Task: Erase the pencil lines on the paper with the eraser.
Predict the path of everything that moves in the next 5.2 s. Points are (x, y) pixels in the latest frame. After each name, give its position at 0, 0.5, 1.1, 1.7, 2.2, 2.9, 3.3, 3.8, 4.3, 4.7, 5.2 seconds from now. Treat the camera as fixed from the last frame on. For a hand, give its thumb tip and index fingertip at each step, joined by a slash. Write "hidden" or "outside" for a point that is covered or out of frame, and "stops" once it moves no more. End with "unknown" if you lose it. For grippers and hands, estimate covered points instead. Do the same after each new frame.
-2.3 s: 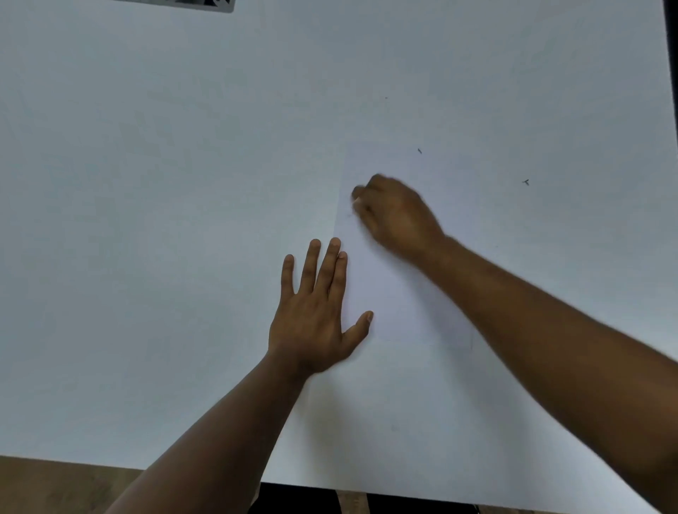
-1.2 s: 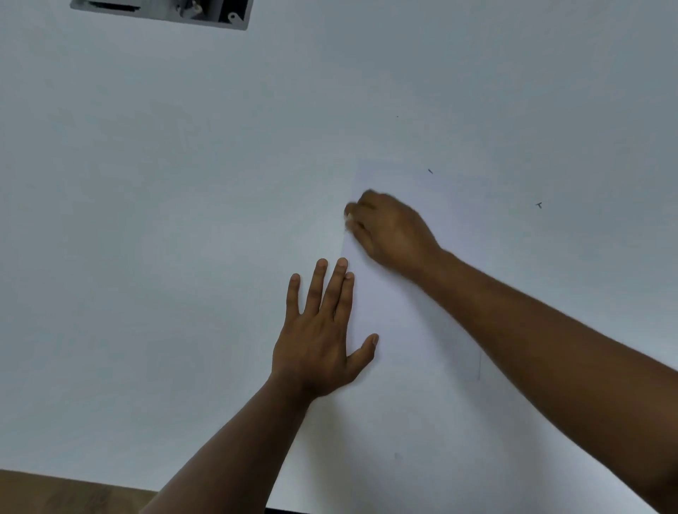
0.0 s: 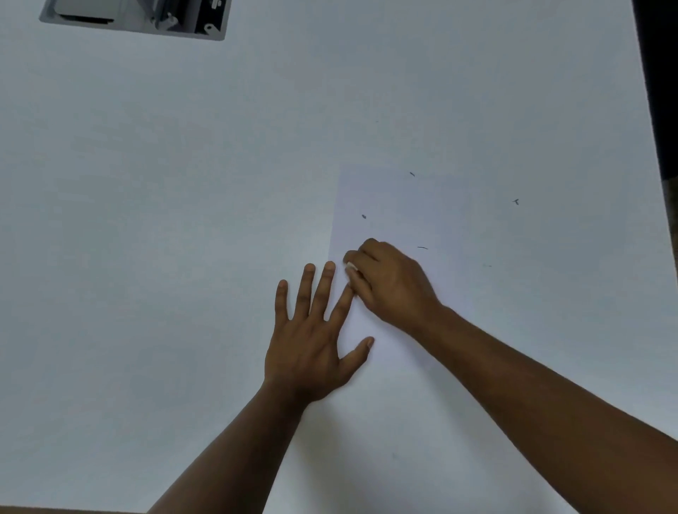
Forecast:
small white eraser: (351, 266) (376, 263) (459, 253) (417, 288) (448, 278) (345, 287) (378, 226) (373, 195) (451, 185) (385, 235) (403, 242)
left hand: (367, 336)/(347, 280) (366, 335)/(346, 279) (363, 336)/(345, 280) (370, 336)/(347, 276) (369, 339)/(337, 276) (372, 340)/(334, 274) (372, 339)/(331, 275) (369, 338)/(335, 276) (369, 341)/(347, 283) stops
right hand: (351, 267)/(348, 261) (381, 264)/(376, 256) (461, 250)/(453, 253) (422, 284)/(416, 280) (453, 277)/(448, 277) (344, 289)/(346, 283) (382, 224)/(383, 227) (372, 196)/(372, 199) (456, 185)/(452, 196) (393, 235)/(392, 240) (407, 242)/(403, 243)

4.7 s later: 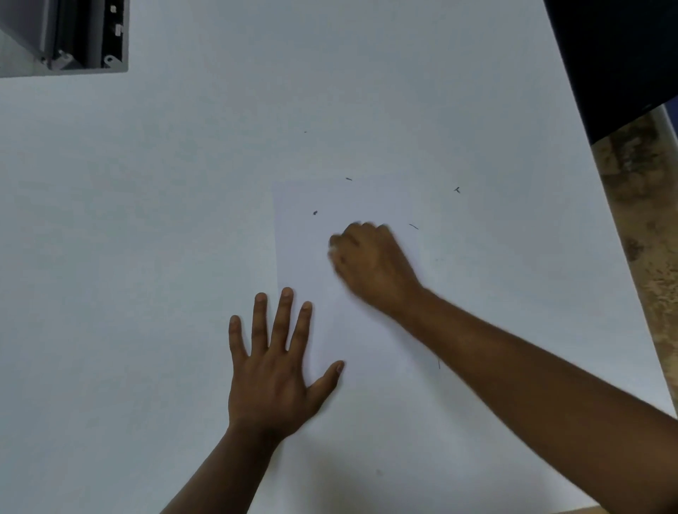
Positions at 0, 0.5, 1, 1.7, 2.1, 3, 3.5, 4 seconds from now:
small white eraser: (333, 249) (352, 253) (309, 252) (298, 293) (304, 167) (291, 247) (307, 249) (289, 272)
left hand: (335, 360)/(303, 303) (334, 360)/(303, 303) (336, 359)/(303, 303) (335, 360)/(303, 302) (335, 359)/(305, 304) (333, 359)/(303, 302) (289, 339)/(276, 298) (303, 218)/(305, 192)
right hand: (339, 248)/(341, 252) (354, 253)/(352, 254) (312, 250)/(313, 251) (296, 293)/(295, 288) (305, 166)/(310, 175) (290, 248)/(291, 246) (302, 252)/(302, 242) (289, 274)/(294, 273)

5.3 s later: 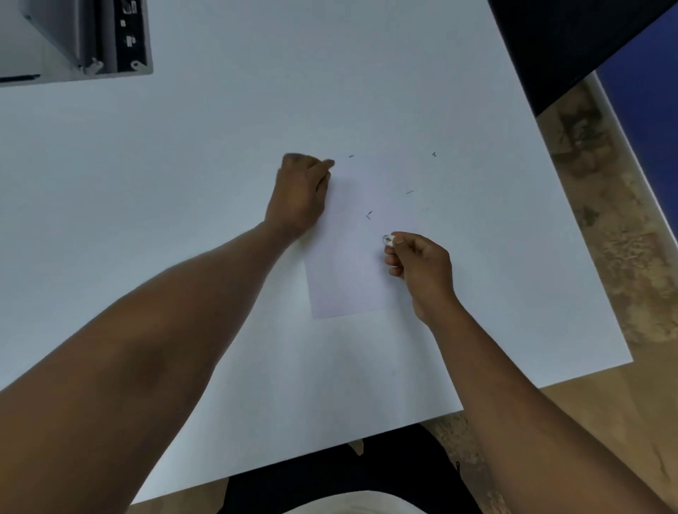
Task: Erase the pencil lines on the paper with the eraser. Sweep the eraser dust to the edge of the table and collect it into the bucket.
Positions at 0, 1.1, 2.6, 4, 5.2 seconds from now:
small white eraser: (389, 241) (466, 190) (363, 133) (368, 128) (368, 128)
dark eraser dust: (369, 215) (369, 215) (369, 215) (432, 186) (438, 185)
left hand: (321, 175)/(324, 166) (446, 190)/(445, 194) (321, 225)/(314, 200) stops
right hand: (396, 243)/(390, 239) (487, 188)/(477, 185) (378, 128)/(370, 129) (344, 217)/(350, 192) (440, 230)/(463, 211)

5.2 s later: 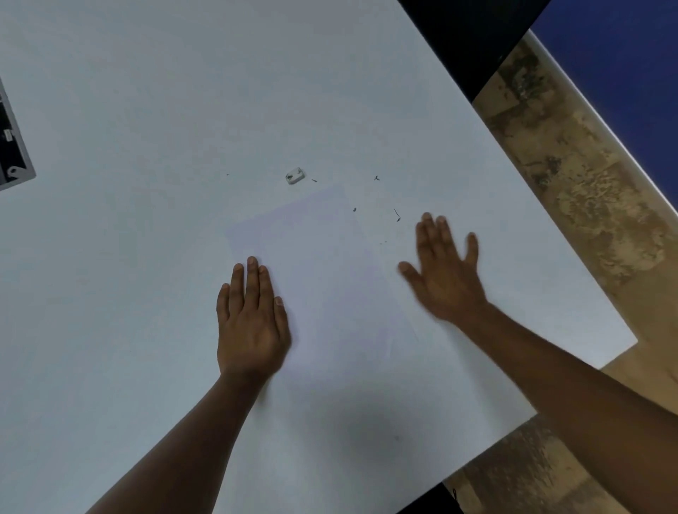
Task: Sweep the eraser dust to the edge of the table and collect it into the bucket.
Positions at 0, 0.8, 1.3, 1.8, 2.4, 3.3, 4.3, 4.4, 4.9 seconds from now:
dark eraser dust: (390, 212) (378, 176) (394, 212) (443, 206) (444, 204) (439, 209) stops
left hand: (272, 301)/(255, 269) (273, 296)/(256, 265) (272, 299)/(256, 269) (271, 299)/(256, 271) (272, 300)/(259, 270) (317, 287)/(307, 263) (459, 239)/(414, 214) (473, 230)/(429, 206) (441, 242)/(385, 233)
right hand: (405, 263)/(423, 231) (332, 210)/(357, 182) (308, 201)/(335, 175) (400, 242)/(423, 212) (422, 255)/(437, 216) (412, 298)/(416, 256) (518, 264)/(513, 235) (531, 276)/(532, 245) (538, 289)/(542, 253)

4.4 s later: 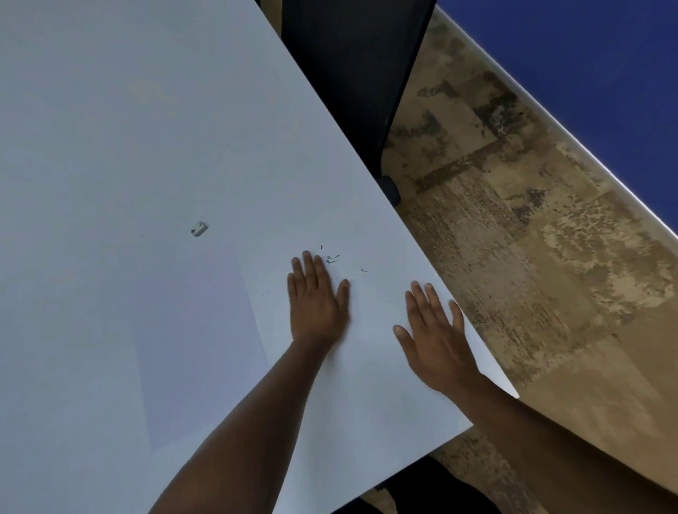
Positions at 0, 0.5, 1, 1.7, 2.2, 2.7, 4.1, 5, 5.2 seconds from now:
green plastic bucket: hidden (482, 361) (482, 361) (482, 361) (482, 361) (482, 361) (454, 365) (583, 366) (625, 359)
dark eraser dust: (332, 258) (332, 258) (353, 258) stops
left hand: (343, 280)/(313, 258) (315, 292)/(272, 283) (361, 273)/(329, 250) (350, 290)/(354, 276) (399, 323)/(399, 313) (592, 352)/(568, 332) (428, 378)/(422, 375) (527, 396)/(522, 379) (556, 386)/(548, 372)
right hand: (400, 325)/(411, 293) (409, 338)/(419, 301) (411, 336)/(421, 300) (411, 336)/(420, 300) (432, 331)/(430, 305) (562, 347)/(555, 326) (488, 374)/(495, 347) (655, 371)/(640, 362) outside

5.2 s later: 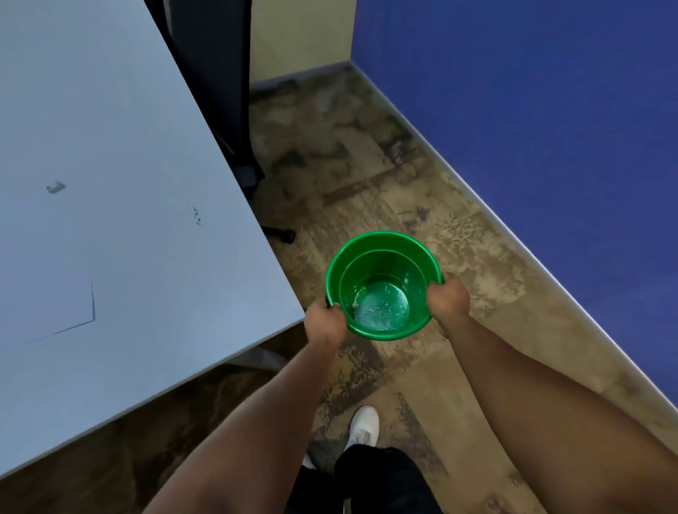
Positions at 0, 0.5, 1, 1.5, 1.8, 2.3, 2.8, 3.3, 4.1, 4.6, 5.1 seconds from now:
green plastic bucket: (385, 285) (341, 224) (325, 185) (303, 191) (287, 204) (281, 201) (283, 205) (288, 199) (288, 204) stops
dark eraser dust: (197, 216) (197, 216) (197, 216) (197, 216) (197, 216) (223, 202) (236, 210) hidden hidden hidden hidden
left hand: (334, 307)/(336, 301) (283, 241)/(283, 231) (210, 198)/(207, 187) (199, 224)/(176, 217) (202, 212)/(172, 217) (275, 203)/(260, 189) (212, 210)/(180, 207) (287, 206)/(267, 189) (263, 213)/(234, 201) (151, 230)/(111, 236) (269, 214)/(245, 200)
right hand: (435, 285)/(433, 282) (394, 229)/(390, 228) (366, 188)/(365, 190) (341, 200)/(342, 195) (321, 212)/(321, 206) (309, 214)/(306, 207) (314, 216)/(310, 210) (317, 213)/(314, 207) (320, 214)/(317, 207) (315, 219)/(310, 213) (318, 217)/(316, 212)

